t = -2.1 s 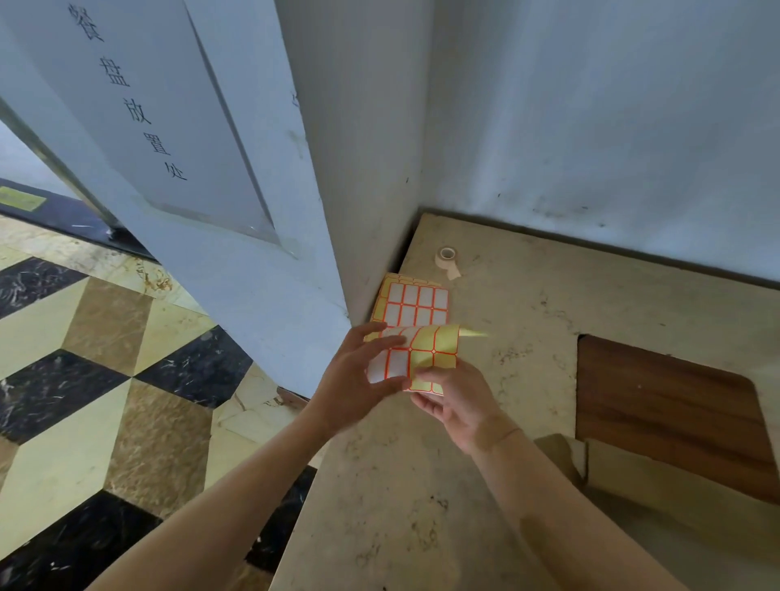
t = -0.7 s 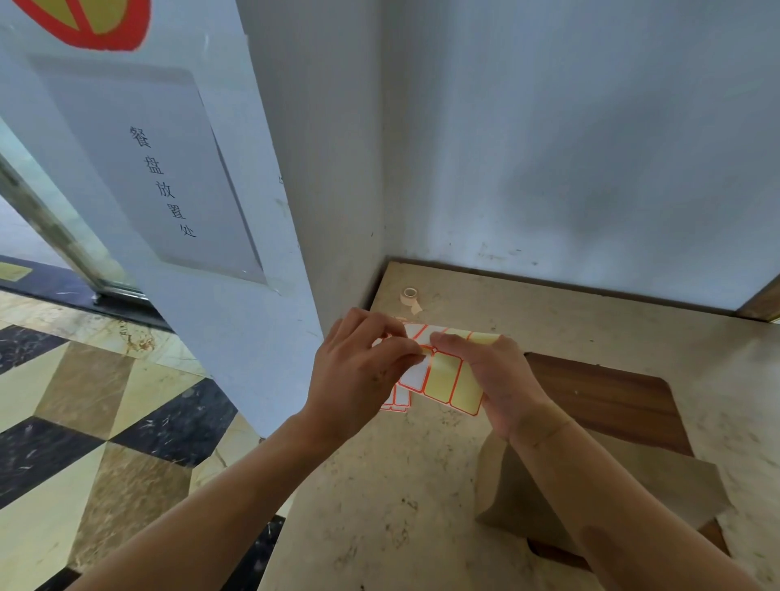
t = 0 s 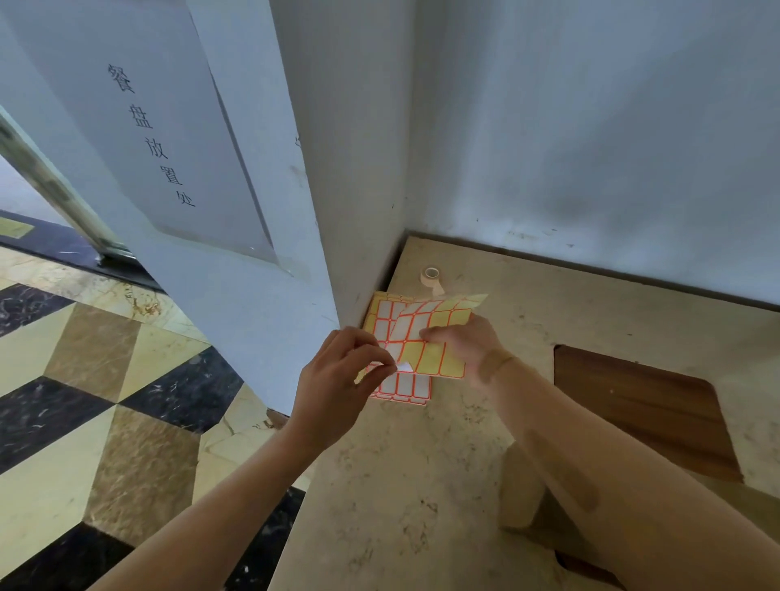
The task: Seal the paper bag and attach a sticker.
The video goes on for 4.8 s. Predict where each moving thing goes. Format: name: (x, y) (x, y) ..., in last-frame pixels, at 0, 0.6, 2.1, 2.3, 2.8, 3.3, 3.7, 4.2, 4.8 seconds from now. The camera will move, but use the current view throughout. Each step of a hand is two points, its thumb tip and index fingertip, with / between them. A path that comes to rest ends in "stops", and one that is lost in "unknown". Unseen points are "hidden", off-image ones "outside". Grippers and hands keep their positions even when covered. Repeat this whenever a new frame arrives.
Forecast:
brown paper bag: (634, 518) (634, 518) (575, 505) (570, 511) (580, 528) (579, 529) (573, 527) stops
yellow sheet of red-bordered labels: (424, 335) (396, 368) (390, 362) stops
white sticker with red border: (397, 366) (372, 380) (641, 439) (638, 464) (642, 489) (655, 494) (649, 498) (643, 505) (638, 501)
left hand: (388, 371)/(382, 363) (368, 372)/(368, 369) (639, 416)/(640, 413) (643, 445)/(638, 439) (654, 474)/(650, 470) (658, 478)/(653, 474) (654, 484)/(648, 478) (654, 494)/(632, 461) (645, 483)/(602, 454)
right hand: (418, 338)/(429, 322) (395, 383)/(412, 369) (665, 543)/(659, 511) (662, 547)/(656, 524) (678, 529)/(665, 514) (683, 527)/(675, 524) (674, 526)/(666, 523) (672, 527)/(659, 508) (678, 522)/(659, 510)

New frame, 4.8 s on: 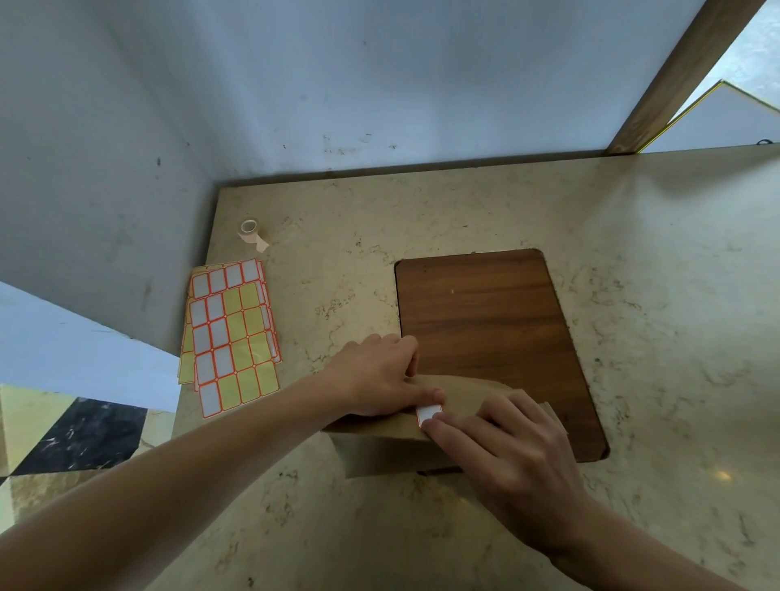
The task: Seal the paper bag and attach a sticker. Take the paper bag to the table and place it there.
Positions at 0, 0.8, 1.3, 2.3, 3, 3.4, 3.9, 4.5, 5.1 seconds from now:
brown paper bag: (424, 434) (418, 435) (424, 435) (437, 427) (450, 382) (390, 454) outside hidden hidden
left hand: (444, 387)/(411, 372) (430, 389)/(406, 375) (383, 423)/(390, 401) (325, 369)/(333, 373) (280, 301)/(287, 300) (138, 430)/(152, 424) unknown
right hand: (444, 429)/(435, 420) (445, 442)/(425, 412) (445, 424)/(443, 408) (537, 371)/(537, 363) (593, 271)/(603, 247) (502, 310)/(514, 306) outside unknown

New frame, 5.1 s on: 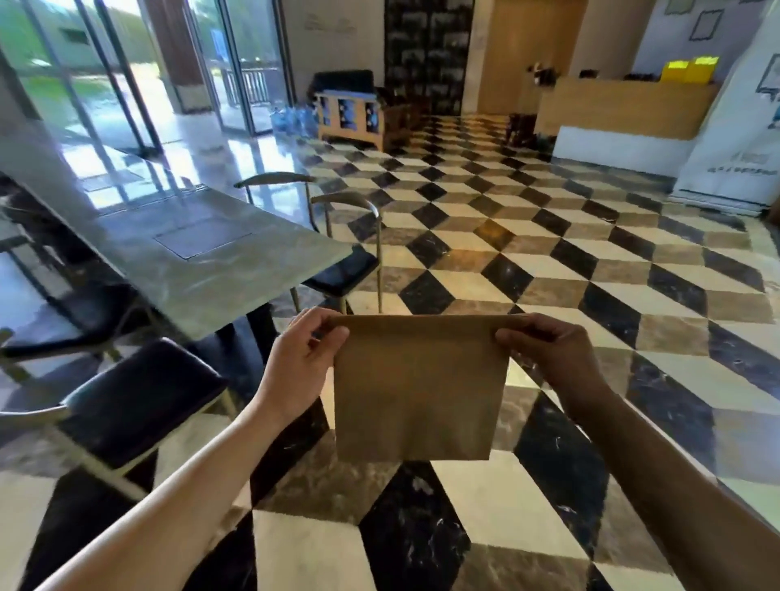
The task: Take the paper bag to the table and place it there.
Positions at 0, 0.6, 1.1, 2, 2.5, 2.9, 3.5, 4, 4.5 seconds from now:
brown paper bag: (418, 386) (348, 308) (271, 263) (246, 207) (224, 211) (222, 225) stops
left hand: (346, 329)/(350, 328) (274, 287)/(278, 284) (210, 245)/(211, 246) (201, 201)/(200, 200) (184, 210)/(183, 207) (185, 224)/(184, 220) (190, 235)/(187, 231) (190, 237)/(186, 231) (191, 230)/(187, 223)
right hand: (500, 333)/(497, 322) (386, 256)/(383, 247) (308, 220)/(304, 212) (267, 184)/(265, 179) (245, 192)/(241, 186) (244, 208)/(240, 204) (243, 219)/(238, 212) (241, 219)/(237, 214) (237, 214)/(234, 209)

